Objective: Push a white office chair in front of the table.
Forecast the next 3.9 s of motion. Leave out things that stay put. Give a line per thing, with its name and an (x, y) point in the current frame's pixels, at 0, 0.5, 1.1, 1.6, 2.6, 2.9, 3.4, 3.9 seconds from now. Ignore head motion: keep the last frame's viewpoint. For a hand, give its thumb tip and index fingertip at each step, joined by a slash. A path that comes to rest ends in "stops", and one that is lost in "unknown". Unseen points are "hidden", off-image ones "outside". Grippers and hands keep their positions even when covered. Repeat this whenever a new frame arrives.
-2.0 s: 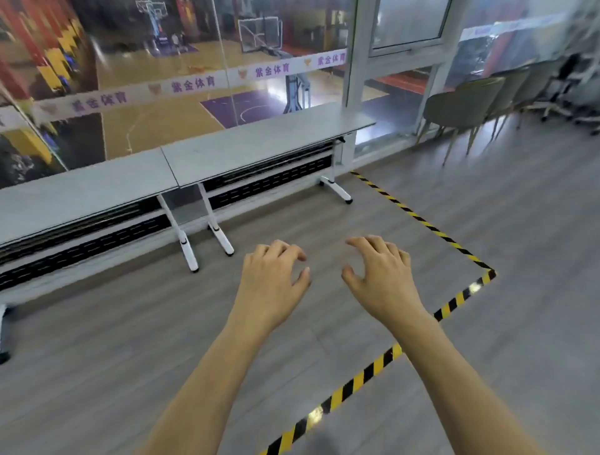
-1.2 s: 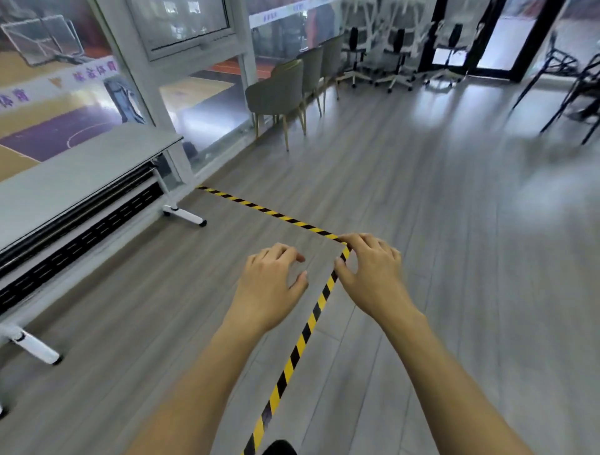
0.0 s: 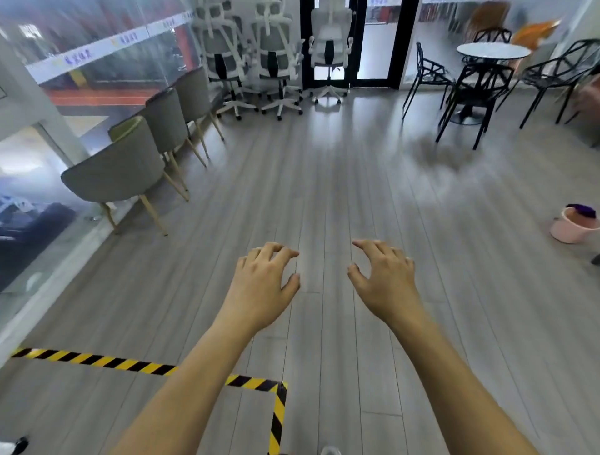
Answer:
left hand: (298, 269)/(297, 249) (296, 136)/(296, 127) (310, 75)/(309, 71) (302, 52)/(301, 51) (292, 23)/(291, 23) (277, 20)/(278, 19) (265, 17)/(266, 17) (258, 12)/(258, 12)
right hand: (352, 261)/(356, 238) (316, 139)/(319, 128) (322, 76)/(325, 71) (311, 52)/(311, 47) (297, 21)/(297, 19) (285, 18)/(285, 14) (280, 11)/(280, 8) (281, 14)/(282, 18)

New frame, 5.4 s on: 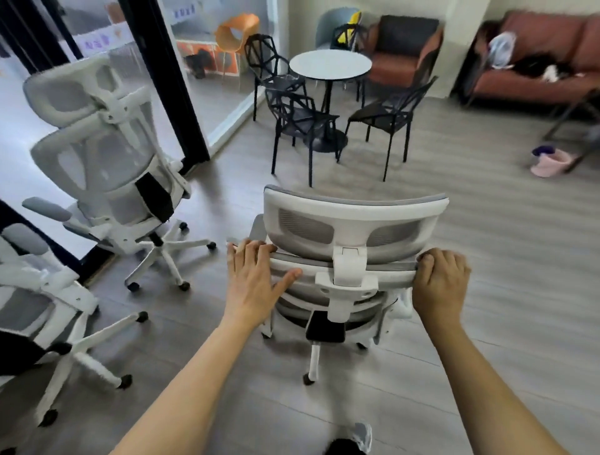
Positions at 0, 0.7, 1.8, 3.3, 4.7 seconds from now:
white office chair with headrest: (337, 286) (485, 269) outside outside hidden
left hand: (297, 269)/(273, 253) (511, 208)/(490, 194) outside outside unknown
right hand: (434, 259)/(425, 268) outside outside unknown

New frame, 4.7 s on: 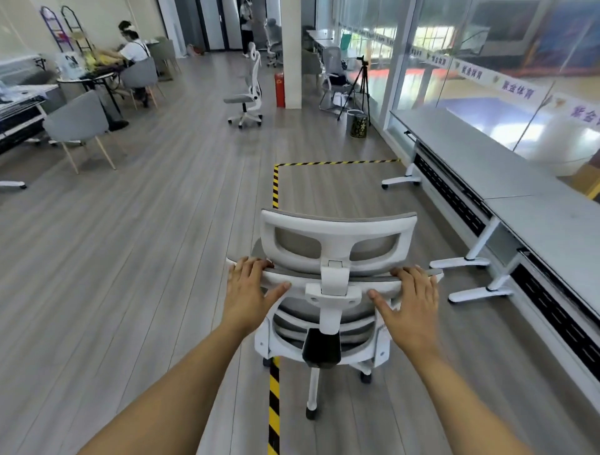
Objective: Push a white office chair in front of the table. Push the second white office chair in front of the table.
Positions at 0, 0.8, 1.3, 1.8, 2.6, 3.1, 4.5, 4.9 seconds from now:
white office chair with headrest: (328, 308) (326, 149) (326, 109) (328, 95) (340, 84) (338, 77) hidden hidden
left hand: (288, 278)/(271, 262) (305, 134)/(297, 132) (311, 97)/(304, 99) (316, 83)/(311, 85) (329, 76)/(324, 76) (332, 73)/(333, 72) (354, 112)/(365, 111) (354, 142)/(365, 147)
right hand: (373, 286)/(393, 269) (347, 136)/(359, 133) (342, 102)/(351, 101) (344, 88)/(351, 87) (354, 79)/(359, 77) (357, 77)/(360, 73) (356, 121)/(365, 119) (347, 157)/(353, 160)

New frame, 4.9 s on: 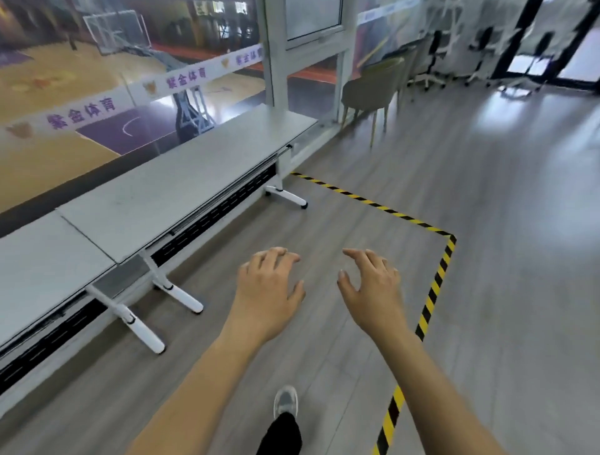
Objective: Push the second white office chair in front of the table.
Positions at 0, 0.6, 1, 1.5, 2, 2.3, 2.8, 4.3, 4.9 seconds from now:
left hand: (301, 282)/(296, 261) (389, 155)/(389, 141) (435, 115)/(437, 104) (459, 80)/(458, 76) (480, 51)/(479, 49) (492, 42)/(490, 42) (492, 31)/(490, 31) (472, 3)/(471, 1) outside
right hand: (342, 270)/(346, 251) (404, 162)/(416, 145) (450, 122)/(460, 111) (471, 89)/(476, 82) (488, 58)/(493, 53) (501, 49)/(505, 45) (498, 35)/(499, 32) (476, 5)/(477, 3) outside

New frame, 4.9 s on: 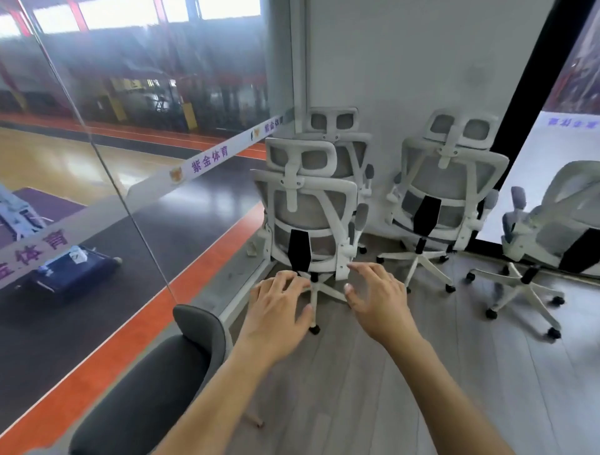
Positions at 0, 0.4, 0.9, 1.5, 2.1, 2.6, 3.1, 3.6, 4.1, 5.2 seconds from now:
white office chair with headrest: (304, 231) (304, 231) (303, 228) (316, 238) (369, 258) (449, 300) (571, 422) outside outside hidden
left hand: (311, 295)/(312, 275) (310, 212)/(308, 202) (286, 168)/(282, 167) (303, 174)/(297, 179) (360, 194)/(356, 190) (452, 230)/(452, 224) (592, 322)/(596, 314) outside outside unknown
right hand: (347, 279)/(348, 259) (340, 200)/(341, 189) (320, 175)/(325, 172) (337, 182)/(345, 188) (409, 206)/(411, 217) (521, 269)/(521, 282) outside outside outside unknown

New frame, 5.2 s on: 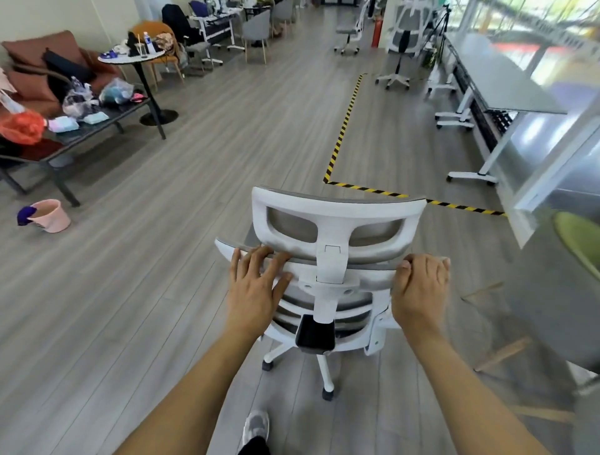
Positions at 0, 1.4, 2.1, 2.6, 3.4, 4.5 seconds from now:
white office chair with headrest: (326, 293) (371, 82) (385, 47) (391, 35) (401, 21) (410, 11)
left hand: (288, 266)/(284, 249) (362, 68)/(362, 65) (378, 40)/(377, 39) (385, 27)/(384, 26) (397, 13)/(396, 13) (406, 5)/(405, 4)
right hand: (414, 262)/(410, 267) (395, 74)/(403, 75) (401, 43)/(407, 44) (406, 29)/(410, 31) (413, 17)/(417, 18) (420, 8)/(423, 8)

